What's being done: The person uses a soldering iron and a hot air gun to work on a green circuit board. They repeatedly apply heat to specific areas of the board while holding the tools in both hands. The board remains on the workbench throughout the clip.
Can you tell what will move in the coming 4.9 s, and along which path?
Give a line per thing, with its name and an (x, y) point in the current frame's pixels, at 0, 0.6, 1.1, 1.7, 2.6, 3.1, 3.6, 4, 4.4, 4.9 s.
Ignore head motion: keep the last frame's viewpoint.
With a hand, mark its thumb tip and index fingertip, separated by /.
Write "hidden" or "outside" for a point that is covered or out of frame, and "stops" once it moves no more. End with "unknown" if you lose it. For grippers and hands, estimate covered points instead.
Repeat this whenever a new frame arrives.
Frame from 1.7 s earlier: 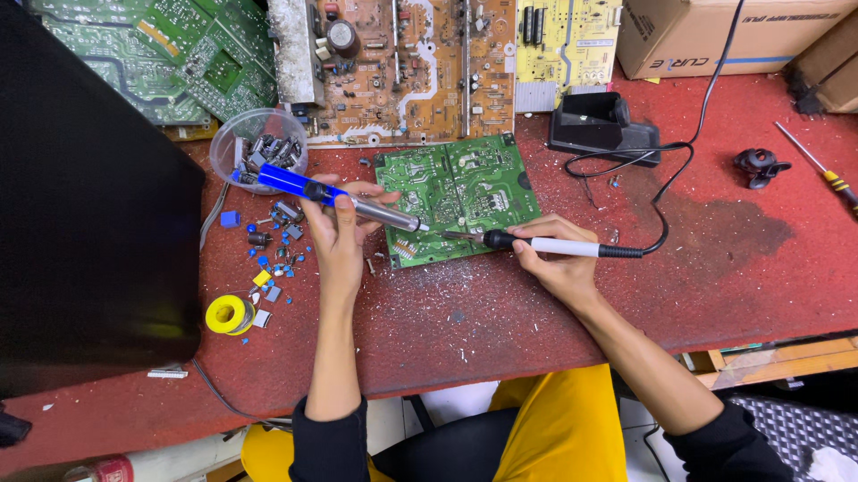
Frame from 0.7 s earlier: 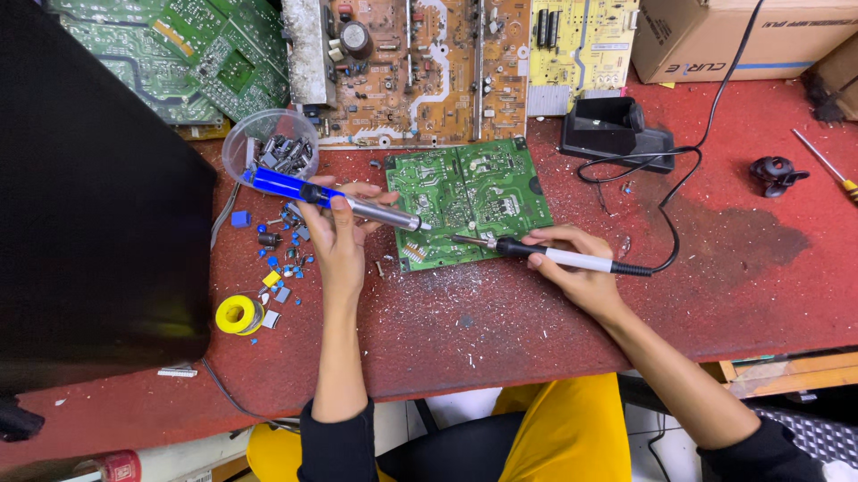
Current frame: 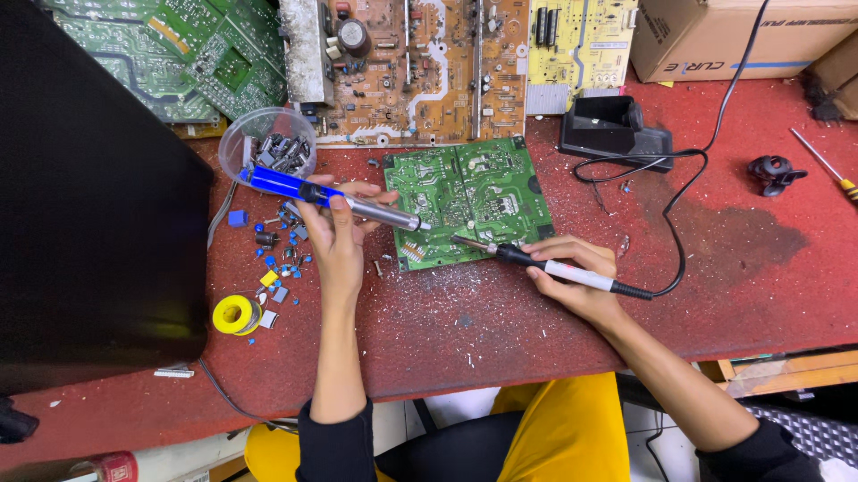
blue and silver desoldering pump: (337, 201) (365, 202) (392, 207) (371, 206) (290, 221) (294, 211) stops
white and black soldering iron: (550, 266) (546, 267) (560, 254) (558, 250) (543, 281) (543, 278) (540, 281) (536, 288) (532, 294) (537, 288)
left hand: (332, 201)/(333, 182) (368, 204)/(364, 172) (401, 222)/(387, 180) (379, 208)/(373, 187) (217, 245)/(284, 224) (274, 207)/(266, 217) (262, 209)/(273, 193) (261, 210)/(276, 195) stops
right hand: (525, 267)/(530, 259) (521, 267)/(526, 259) (538, 251)/(543, 247) (534, 248)/(540, 241) (519, 280)/(519, 273) (520, 277)/(520, 269) (520, 278)/(520, 273) (516, 286)/(516, 281) stops

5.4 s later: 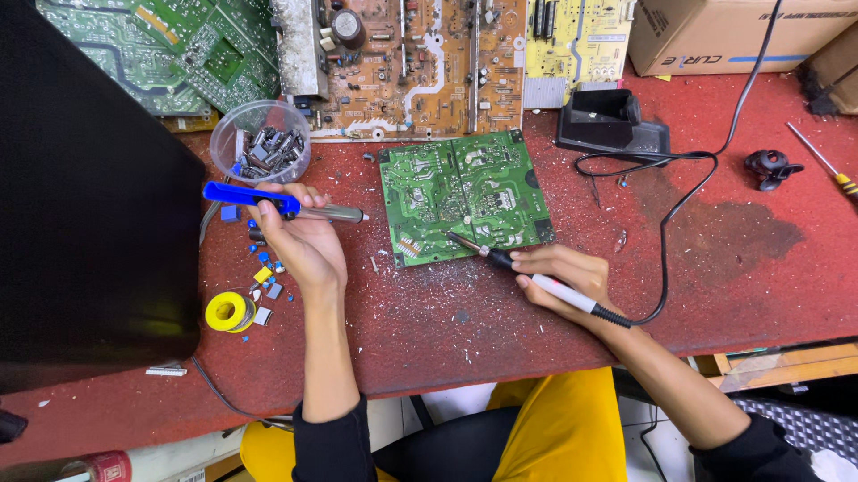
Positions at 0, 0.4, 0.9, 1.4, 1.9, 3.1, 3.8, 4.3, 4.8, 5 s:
blue and silver desoldering pump: (286, 204) (284, 203) (283, 204) (284, 204) (284, 204) (296, 204) (310, 201) (327, 198) (342, 196) (346, 196)
white and black soldering iron: (538, 278) (544, 267) (538, 275) (537, 273) (540, 270) (544, 263) (547, 258) (550, 262) (537, 289) (533, 293)
left hand: (257, 203)/(274, 190) (254, 204)/(271, 189) (253, 203)/(272, 190) (254, 203)/(274, 190) (252, 203)/(273, 189) (259, 199)/(282, 185) (274, 195)/(289, 182) (307, 187)/(309, 172) (338, 189)/(323, 165) (344, 193)/(329, 169)
right hand: (517, 277)/(512, 271) (522, 265)/(519, 256) (518, 271)/(515, 267) (518, 269)/(511, 263) (515, 270)/(512, 260) (518, 261)/(520, 252) (520, 254)/(522, 247) (523, 256)/(523, 249) (515, 280)/(513, 278) (514, 285)/(511, 283)

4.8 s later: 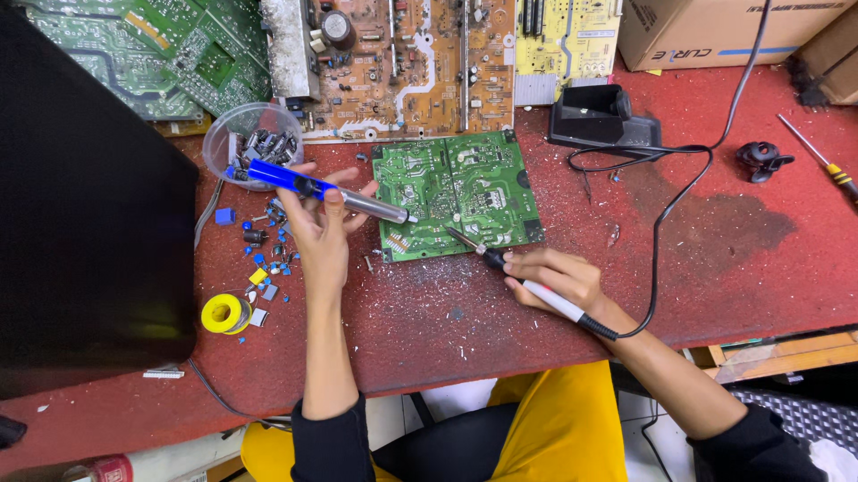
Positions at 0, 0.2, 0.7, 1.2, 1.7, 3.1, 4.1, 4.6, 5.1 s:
white and black soldering iron: (528, 284) (525, 288) (528, 286) (530, 278) (533, 278) (537, 266) (538, 269) (534, 277) (536, 276)
right hand: (507, 276)/(504, 274) (505, 280)/(502, 279) (508, 281)/(503, 276) (508, 273)/(505, 267) (509, 272)/(508, 266) (514, 261)/(515, 255) (513, 265)/(512, 258) (514, 272)/(508, 267) (514, 271)/(510, 266)

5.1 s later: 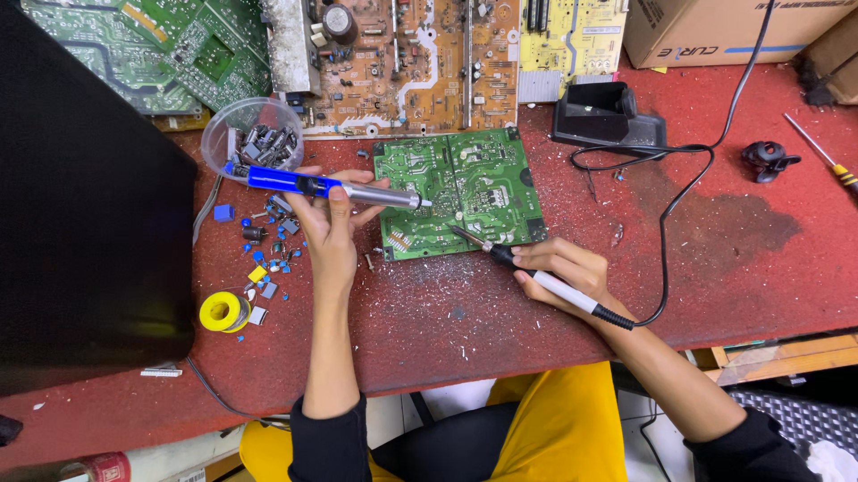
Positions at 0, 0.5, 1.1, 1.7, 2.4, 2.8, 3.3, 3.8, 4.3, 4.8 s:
blue and silver desoldering pump: (339, 190) (336, 190) (336, 191) (336, 191) (328, 193) (316, 195) (310, 196) (317, 195) (333, 194) (316, 196)
left hand: (331, 189)/(320, 171) (330, 190)/(317, 171) (329, 190)/(319, 172) (329, 191)/(319, 172) (323, 191)/(310, 170) (311, 192)/(297, 169) (305, 190)/(290, 168) (312, 190)/(299, 168) (331, 191)/(319, 167) (309, 189)/(300, 176)

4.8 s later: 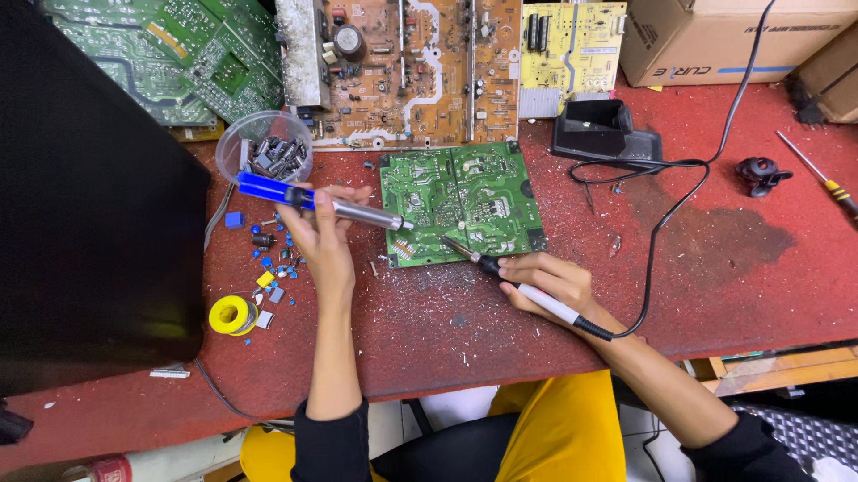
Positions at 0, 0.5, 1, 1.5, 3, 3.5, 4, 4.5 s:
blue and silver desoldering pump: (324, 204) (322, 213) (340, 210) (380, 209) (301, 234) (290, 213) (336, 197) (365, 200)
white and black soldering iron: (524, 288) (526, 283) (530, 277) (546, 269) (544, 277) (541, 277) (536, 285) (542, 277)
left hand: (319, 197)/(310, 185) (297, 194)/(302, 186) (342, 212)/(327, 174) (374, 220)/(369, 180) (216, 232)/(286, 248) (253, 212)/(273, 195) (328, 199)/(328, 177) (368, 202)/(368, 180)
right hand: (502, 280)/(499, 277) (503, 280)/(501, 275) (506, 273)/(505, 268) (526, 264)/(525, 256) (519, 269)/(520, 263) (518, 272)/(516, 267) (513, 277)/(511, 275) (519, 267)/(518, 265)

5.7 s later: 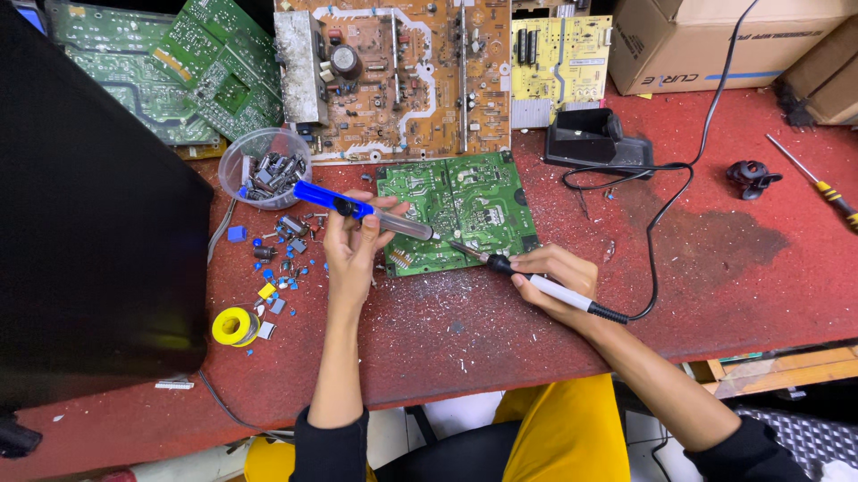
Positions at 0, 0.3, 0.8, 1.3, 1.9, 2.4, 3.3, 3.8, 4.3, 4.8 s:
blue and silver desoldering pump: (367, 213) (367, 213) (375, 216) (389, 219) (406, 216) (296, 238) (295, 221) stops
left hand: (370, 216)/(371, 198) (369, 215)/(370, 198) (379, 218)/(381, 199) (400, 224)/(396, 201) (415, 214)/(418, 206) (206, 252)/(285, 249) (279, 221)/(280, 197) (281, 221)/(287, 206) stops

